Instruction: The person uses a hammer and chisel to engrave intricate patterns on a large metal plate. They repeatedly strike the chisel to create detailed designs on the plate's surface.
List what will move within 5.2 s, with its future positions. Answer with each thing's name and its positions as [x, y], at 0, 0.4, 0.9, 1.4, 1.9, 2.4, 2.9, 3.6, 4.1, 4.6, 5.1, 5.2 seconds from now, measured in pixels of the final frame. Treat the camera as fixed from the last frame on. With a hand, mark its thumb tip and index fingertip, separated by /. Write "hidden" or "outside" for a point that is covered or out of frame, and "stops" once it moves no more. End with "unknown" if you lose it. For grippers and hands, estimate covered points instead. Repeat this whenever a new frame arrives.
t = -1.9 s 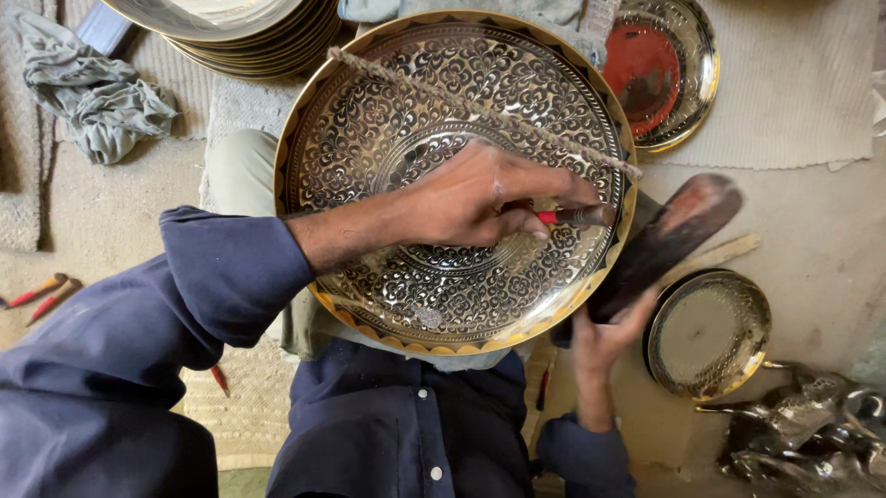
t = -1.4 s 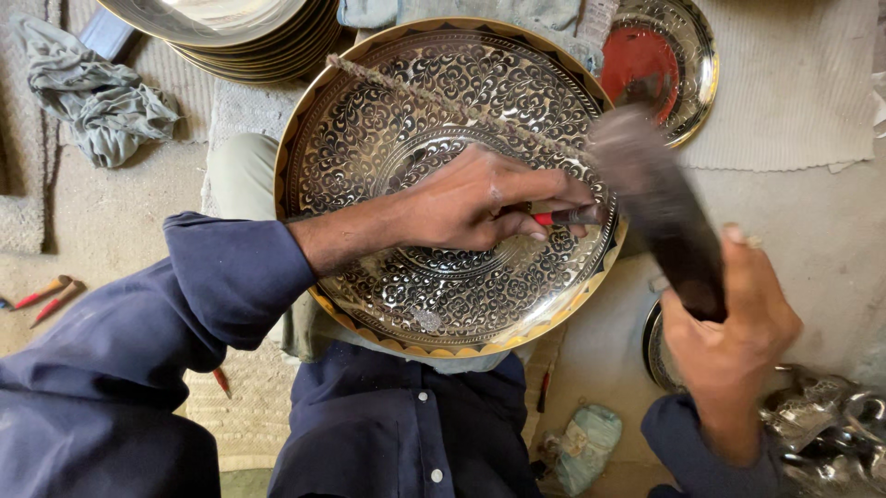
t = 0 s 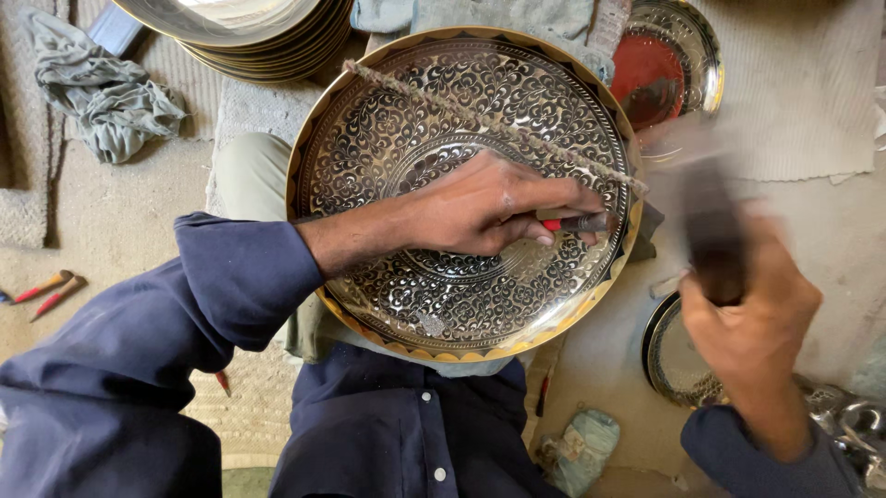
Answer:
dark wooden mallet: [709, 221] [713, 222] [654, 208] [734, 190] [659, 197] [701, 182] [798, 150] [660, 201] [803, 170] [705, 337] [646, 387] [653, 410]
red and black chisel: [573, 224] [575, 223] [562, 209] [572, 198] [570, 201] [575, 203] [575, 200] [563, 201] [572, 199] [546, 214] [530, 296] [530, 300]
left hand: [549, 234]/[605, 202] [550, 233]/[606, 193] [547, 228]/[592, 184] [549, 221]/[587, 173] [550, 219]/[585, 178] [544, 220]/[593, 176] [552, 219]/[598, 173] [553, 209]/[600, 171] [543, 217]/[588, 174] [528, 242]/[579, 191] [499, 293]/[559, 299] [497, 294]/[560, 303]
right hand: [684, 271]/[728, 204] [691, 268]/[730, 207] [703, 266]/[736, 228] [720, 256]/[815, 206] [702, 250]/[753, 186] [695, 252]/[763, 172] [706, 242]/[779, 171] [721, 250]/[763, 183] [710, 244]/[818, 174] [603, 317]/[686, 312] [572, 375]/[643, 374] [577, 384]/[654, 393]

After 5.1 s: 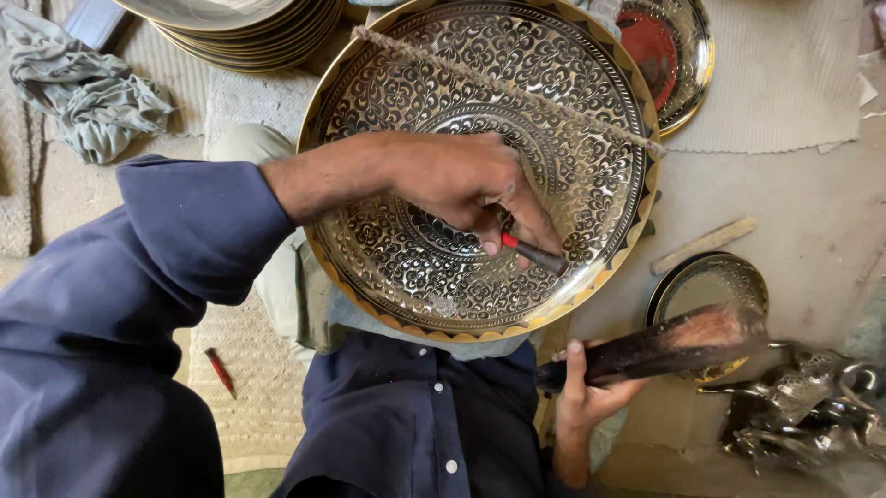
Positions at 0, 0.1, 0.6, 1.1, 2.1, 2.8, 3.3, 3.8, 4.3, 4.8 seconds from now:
dark wooden mallet: [656, 351] [664, 372] [663, 367] [637, 343] [682, 311] [671, 340] [686, 341] [715, 302] [630, 281] [667, 298]
red and black chisel: [533, 253] [533, 257] [532, 261] [538, 249] [545, 252] [548, 252] stops
left hand: [500, 253]/[564, 254] [498, 254]/[564, 257] [498, 258]/[565, 267] [507, 252]/[567, 252] [512, 254]/[576, 250] [519, 252]/[586, 256] [516, 255]/[584, 246] stops
right hand: [579, 345]/[651, 338] [585, 352]/[664, 355] [594, 335]/[659, 347] [592, 327]/[658, 330] [607, 325]/[660, 303] [607, 327]/[701, 335] [596, 324]/[704, 333] [609, 313]/[721, 299] [619, 313]/[695, 283] [619, 311]/[704, 281]

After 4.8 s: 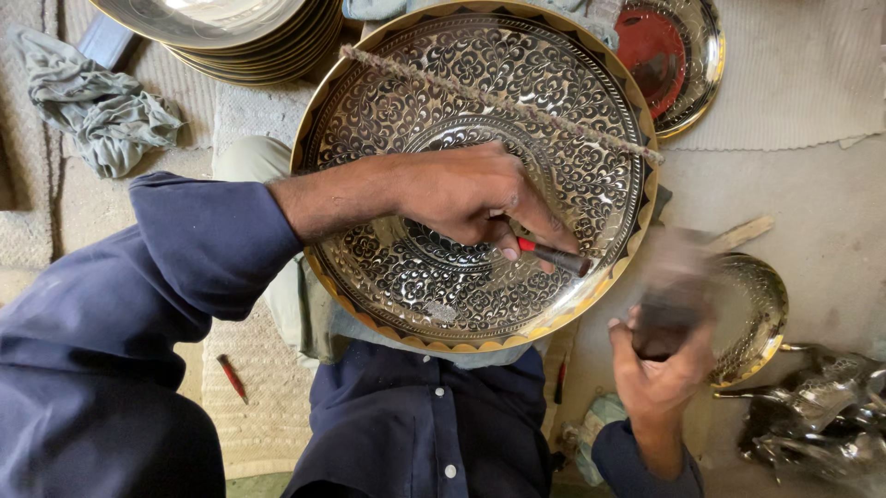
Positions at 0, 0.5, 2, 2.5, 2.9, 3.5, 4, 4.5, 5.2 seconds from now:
dark wooden mallet: [670, 302] [672, 294] [753, 269] [636, 261] [642, 262] [768, 339] [661, 233] [752, 222] [697, 231]
red and black chisel: [551, 255] [561, 237] [566, 238] [559, 236] [564, 239] [567, 224] [571, 212] stops
left hand: [519, 260]/[582, 248] [523, 249]/[593, 236] [529, 254]/[595, 228] [527, 253]/[594, 227] [526, 249]/[593, 225] [532, 241]/[595, 207] [542, 237]/[603, 195] [543, 231]/[605, 190] [540, 229]/[592, 192]
right hand: [621, 315]/[706, 284] [620, 317]/[707, 291] [636, 298]/[729, 261] [636, 302]/[712, 271] [637, 297]/[703, 255] [686, 303]/[847, 329] [640, 278]/[733, 237] [648, 268]/[765, 220] [661, 268]/[725, 216]

